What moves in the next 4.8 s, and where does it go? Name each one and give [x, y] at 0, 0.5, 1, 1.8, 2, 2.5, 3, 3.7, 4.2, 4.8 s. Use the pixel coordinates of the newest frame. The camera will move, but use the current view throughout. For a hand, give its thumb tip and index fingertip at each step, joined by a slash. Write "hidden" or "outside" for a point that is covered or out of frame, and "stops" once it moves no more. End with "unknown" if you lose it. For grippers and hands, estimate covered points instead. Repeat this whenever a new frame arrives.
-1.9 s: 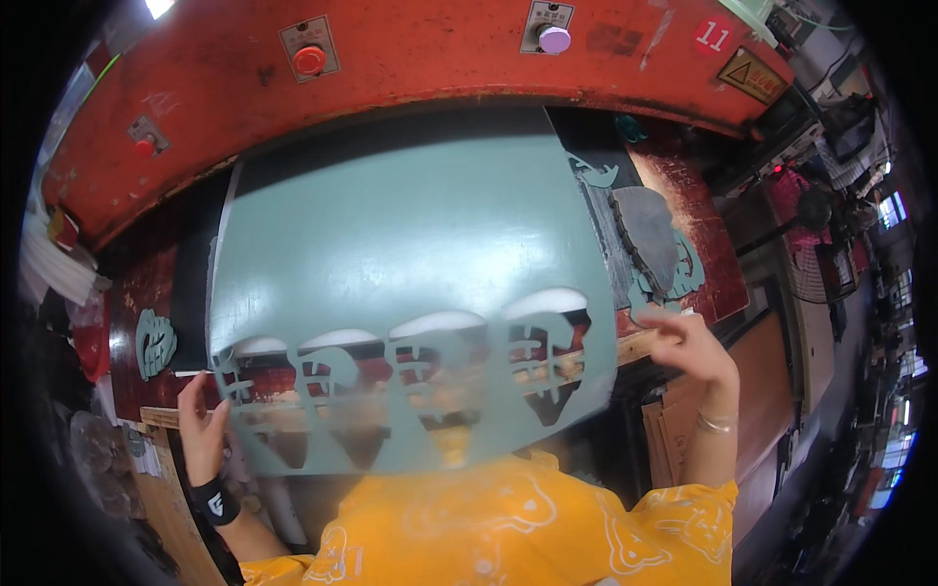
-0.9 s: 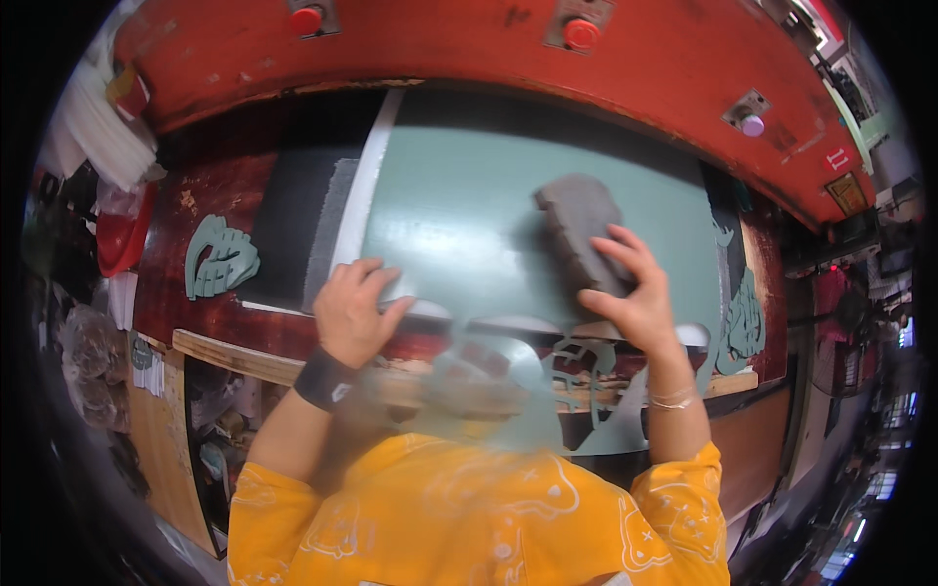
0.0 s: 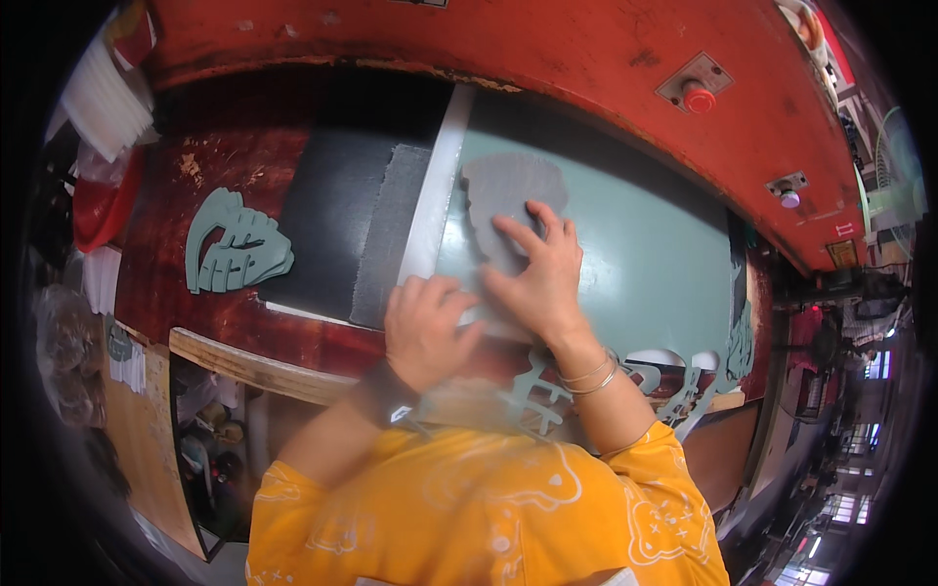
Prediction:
gray metal cutting die: [513, 208] [508, 243] hidden hidden hidden outside outside [560, 6] [567, 23] hidden
large green sheet: [586, 271] [564, 308] [561, 361] [590, 177] [596, 178] [565, 35] [565, 35] [565, 35] [570, 41] [577, 52]
red sliding press table with wooden edge: [491, 256] [480, 310] [504, 364] [586, 195] [577, 198] [523, 26] [523, 26] [523, 26] [554, 42] [556, 48]
left hand: [475, 324]/[471, 301] [465, 371]/[467, 347] [455, 375]/[453, 369] [457, 125]/[438, 131] [454, 137]/[445, 143] outside [507, 24]/[484, 4] [502, 29]/outside [533, 44]/[534, 43] [546, 57]/[537, 55]
right hand: [496, 268]/[504, 223] [649, 240]/[670, 210] [768, 232]/[794, 247] [543, 169]/[562, 144] [556, 175]/[566, 159] [477, 18]/outside [522, 1]/outside [539, 32]/[547, 15] [696, 29]/[721, 36] [608, 83]/[607, 77]

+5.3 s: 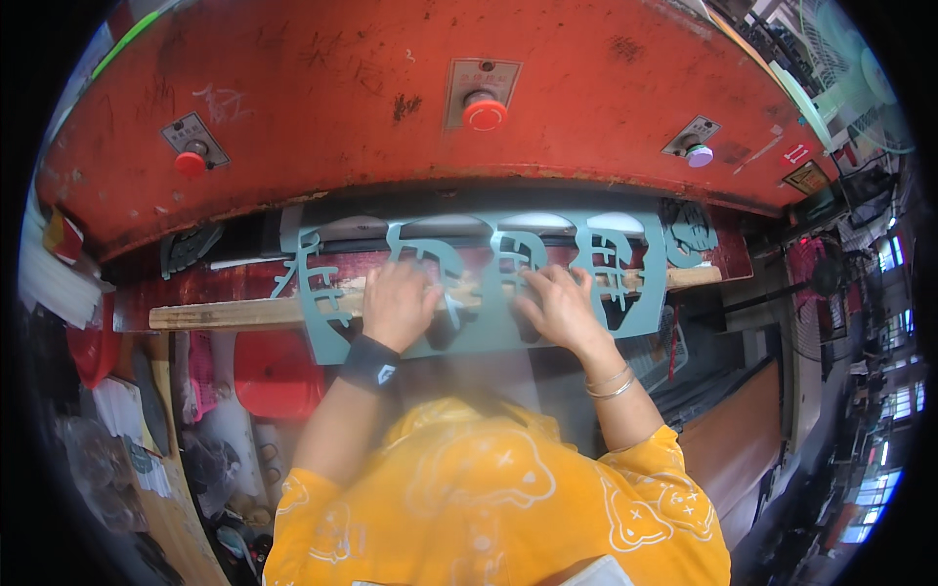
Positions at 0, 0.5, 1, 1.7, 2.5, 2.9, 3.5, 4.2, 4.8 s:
gray metal cutting die: hidden [453, 263] [477, 310] [568, 317] hidden hidden [558, 372] [563, 323] [624, 324]
large green sheet: [476, 271] [511, 381] [511, 381] [511, 381] [515, 459] [527, 443] [509, 410] [504, 346] [504, 346]
red sliding press table with wooden edge: [447, 271] [472, 387] [472, 387] [472, 387] [504, 452] [510, 445] [506, 424] [508, 359] [508, 359]
left hand: [438, 294]/[426, 287] [431, 321]/[412, 281] [482, 387]/[431, 314] [486, 390]/[466, 342] [492, 480]/[487, 473] [483, 473]/[482, 466] [480, 479]/[478, 474] [500, 388]/[500, 350] [572, 399]/[584, 383]
right hand: [522, 303]/[523, 279] [464, 301]/[480, 242] [473, 377]/[484, 319] [549, 371]/[559, 331] [733, 350]/[764, 333] [566, 458]/[573, 444] [570, 460]/[577, 444] [551, 379]/[568, 327] [641, 367]/[631, 314]

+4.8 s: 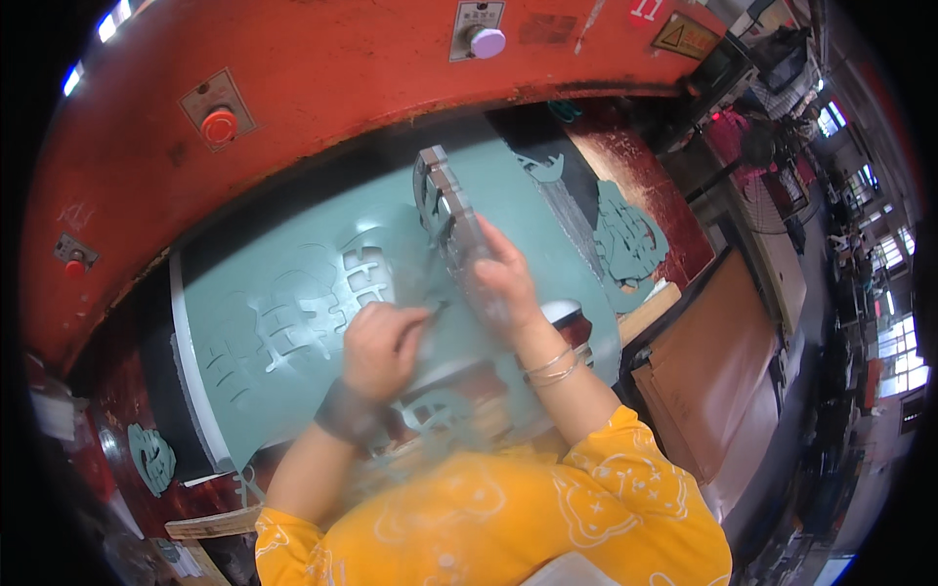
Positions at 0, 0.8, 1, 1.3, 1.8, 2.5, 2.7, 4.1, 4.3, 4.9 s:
gray metal cutting die: [451, 227] [511, 218] [520, 226] [582, 216] [588, 217] [515, 201] [516, 203] [505, 224] [504, 228] [478, 232]
large green sheet: [388, 300] [388, 300] [388, 300] [388, 300] [388, 300] [388, 300] [388, 300] [388, 300] [388, 300] [383, 356]
red sliding press table with wooden edge: [396, 308] [396, 308] [396, 308] [396, 308] [396, 308] [396, 308] [396, 308] [396, 308] [396, 308] [383, 364]
left hand: [427, 333]/[429, 309] [428, 364]/[418, 307] stops
right hand: [482, 265]/[464, 214] [517, 272]/[503, 229] [519, 272]/[510, 220] [598, 228]/[558, 200] [607, 228]/[565, 194] [493, 263]/[486, 219] [484, 265]/[475, 222] [496, 283]/[471, 240] [497, 283]/[475, 240] [577, 175]/[611, 140]

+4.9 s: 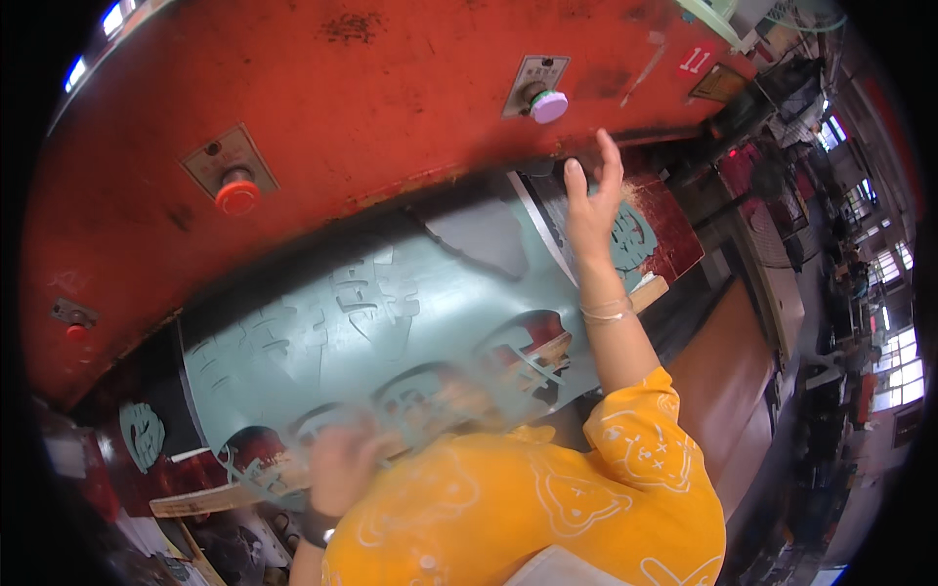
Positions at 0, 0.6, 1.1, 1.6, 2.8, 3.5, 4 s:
gray metal cutting die: [478, 234] [478, 234] [478, 234] [478, 234] [618, 289] [648, 343] [648, 343]
large green sheet: [381, 337] [404, 379] [399, 377] [419, 397] [459, 416] stops
red sliding press table with wooden edge: [381, 344] [397, 365] [396, 358] [405, 378] [412, 389] stops
left hand: [372, 441]/[366, 432] [375, 426]/[365, 427] [365, 423]/[359, 420] [424, 496]/[412, 496] [578, 440]/[589, 407] [574, 361]/[572, 348] [526, 357]/[534, 332]
right hand: [568, 161]/[599, 132] [592, 263]/[595, 240] [577, 310]/[574, 301] [611, 327]/[606, 309] [661, 314]/[634, 297] [614, 373]/[610, 367] [548, 363]/[560, 359]

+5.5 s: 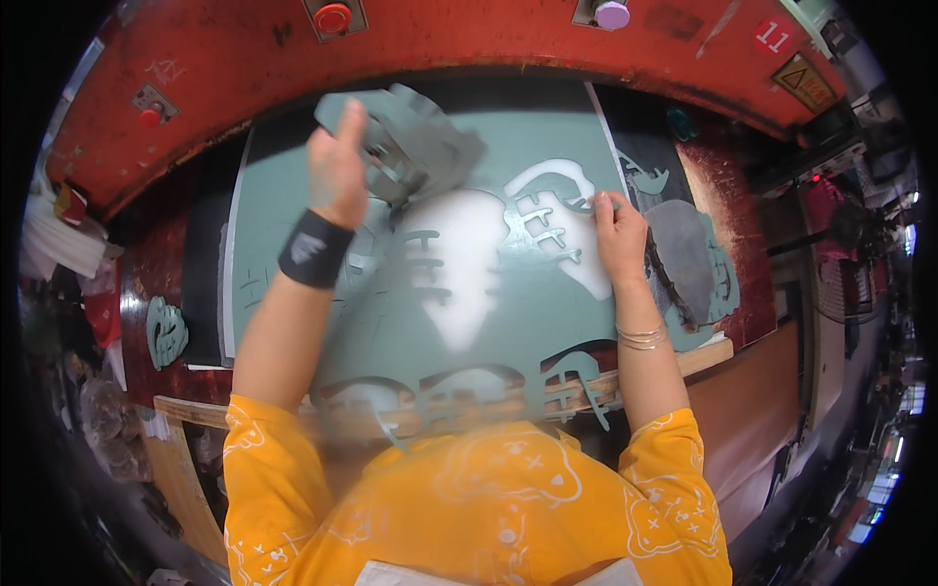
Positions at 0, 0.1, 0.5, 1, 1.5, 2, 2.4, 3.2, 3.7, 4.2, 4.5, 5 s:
large green sheet: [432, 264] [430, 260] [422, 270] [419, 264] [422, 262] [428, 264] [392, 267] [406, 265] [399, 251] stops
bunch of green cut-out pieces: [403, 144] [389, 137] [404, 156] [230, 86] [358, 288] [365, 269] [348, 252] [216, 121] [294, 301] [297, 289] [252, 216] [280, 238]
left hand: [372, 126]/[395, 118] [339, 97]/[371, 95] [346, 112]/[380, 105] [142, 86]/[167, 57] [379, 385]/[395, 340] [348, 281]/[359, 271] [266, 219]/[310, 215] [149, 120]/[168, 107] [303, 384]/[317, 343] [282, 320]/[296, 295] [184, 221]/[212, 199] [223, 241]/[244, 228]
right hand: [602, 189]/[603, 195] [609, 182]/[612, 184] [494, 192]/[506, 207] [526, 224]/[535, 233] [530, 266]/[542, 276] [537, 279]/[546, 288] [376, 304]/[403, 276] [389, 330]/[402, 333] [394, 329]/[403, 331] [390, 330]/[396, 327] [291, 289]/[306, 262] [258, 246]/[278, 243]

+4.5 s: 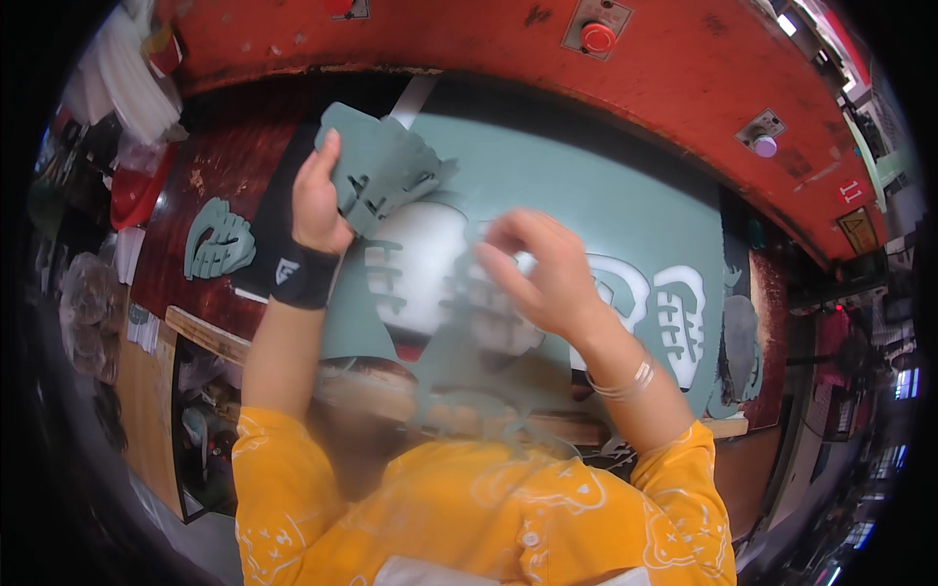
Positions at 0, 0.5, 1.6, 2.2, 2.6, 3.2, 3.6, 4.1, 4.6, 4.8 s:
gray metal cutting die: [739, 343] [739, 343] [739, 343] [739, 343] [731, 299] [634, 218] [525, 160] [468, 142] [465, 143] [462, 136]
large green sheet: [542, 271] [542, 271] [542, 271] [572, 243] [559, 229] [559, 229] [559, 229] [559, 229] [559, 229] [562, 209]
bunch of green cut-out pieces: [378, 166] [412, 202] [231, 185] stops
red sliding press table with wooden edge: [491, 256] [491, 256] [491, 256] [491, 256] [491, 256] [491, 256] [491, 256] [491, 256] [491, 256] [427, 163]
left hand: [335, 132]/[374, 127] [391, 177]/[414, 174] [337, 200]/[322, 157] [413, 244]/[419, 191] [402, 240]/[412, 188] [449, 247]/[444, 193] [432, 259]/[432, 212] [419, 256]/[413, 230] [421, 245]/[414, 221] [418, 222]/[413, 197]
right hand: [472, 262]/[492, 241] [424, 200]/[443, 207] [636, 262]/[645, 231] [673, 316]/[678, 291] [712, 331]/[736, 299] [633, 267]/[643, 221] [514, 211]/[524, 165] [451, 197]/[460, 153] [441, 194]/[452, 152] [486, 176]/[509, 138]

